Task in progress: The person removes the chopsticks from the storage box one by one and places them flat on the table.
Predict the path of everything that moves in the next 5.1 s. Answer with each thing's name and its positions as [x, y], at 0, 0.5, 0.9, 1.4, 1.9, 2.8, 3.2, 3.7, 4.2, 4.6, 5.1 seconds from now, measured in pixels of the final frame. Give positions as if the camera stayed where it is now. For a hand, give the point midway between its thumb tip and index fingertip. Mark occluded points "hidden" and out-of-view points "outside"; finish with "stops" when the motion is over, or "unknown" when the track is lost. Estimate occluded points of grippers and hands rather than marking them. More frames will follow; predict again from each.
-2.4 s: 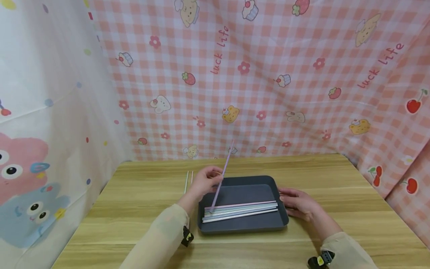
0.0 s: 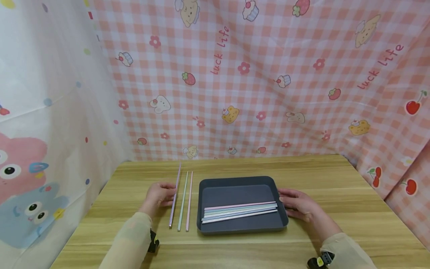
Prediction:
purple chopstick: [175, 195] [177, 197] [176, 199] [175, 200] [174, 200] [174, 201] [174, 208] stops
left hand: [178, 187] [178, 189] [178, 190] [178, 191] [178, 192] [177, 192] [177, 189] [182, 182] [191, 180] [205, 179] [225, 183]

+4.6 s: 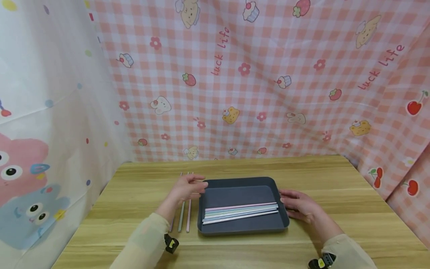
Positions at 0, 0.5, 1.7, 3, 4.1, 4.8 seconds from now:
pink chopstick: [241, 205] [241, 205] [241, 205] [241, 206] [236, 193] [225, 182]
left hand: [206, 179] [225, 184] [236, 201] [236, 204] [233, 192] [225, 180]

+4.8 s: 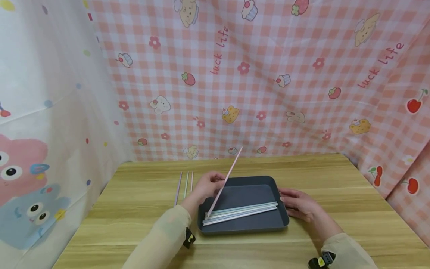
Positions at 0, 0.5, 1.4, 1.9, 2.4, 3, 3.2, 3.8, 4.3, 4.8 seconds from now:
pink chopstick: [225, 182] [214, 177] [188, 178] [177, 181] [169, 187] [167, 193] [167, 195] [167, 197] stops
left hand: [224, 179] [214, 175] [190, 175] [179, 177] [171, 183] [169, 189] [169, 191] stops

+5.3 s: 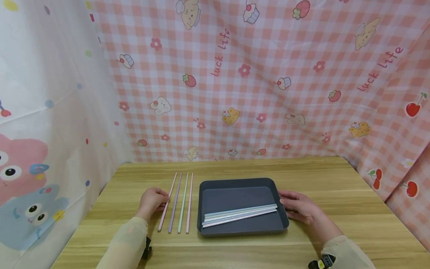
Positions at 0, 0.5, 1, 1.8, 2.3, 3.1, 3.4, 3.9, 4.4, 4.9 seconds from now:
left hand: [170, 196] [170, 196] [169, 193] [170, 185] [182, 183] [208, 180] [221, 185] [234, 194] [236, 199] [237, 203]

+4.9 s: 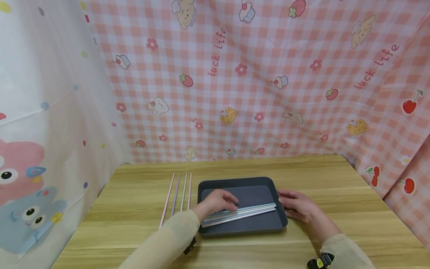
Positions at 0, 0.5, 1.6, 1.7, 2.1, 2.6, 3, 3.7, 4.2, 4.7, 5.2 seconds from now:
light blue chopstick: [239, 208] [239, 208] [239, 208] [239, 208] [239, 205] [237, 200] [235, 195] [225, 188] [214, 181] [197, 176] [182, 180]
left hand: [236, 203] [236, 206] [235, 207] [235, 206] [235, 203] [234, 198] [232, 193] [225, 185] [214, 178] [197, 174] [183, 176]

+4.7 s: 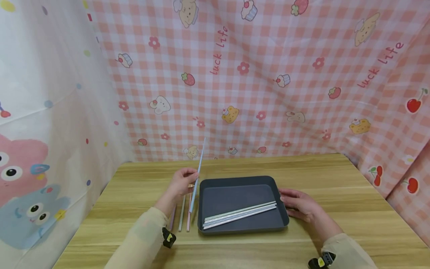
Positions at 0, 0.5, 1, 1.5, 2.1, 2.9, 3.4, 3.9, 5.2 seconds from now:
light blue chopstick: [198, 175] [183, 179] [168, 184] [158, 191] [158, 196] [160, 198] stops
left hand: [199, 172] [185, 174] [171, 180] [161, 187] [161, 191] [162, 193] [162, 194] [163, 195] [161, 188]

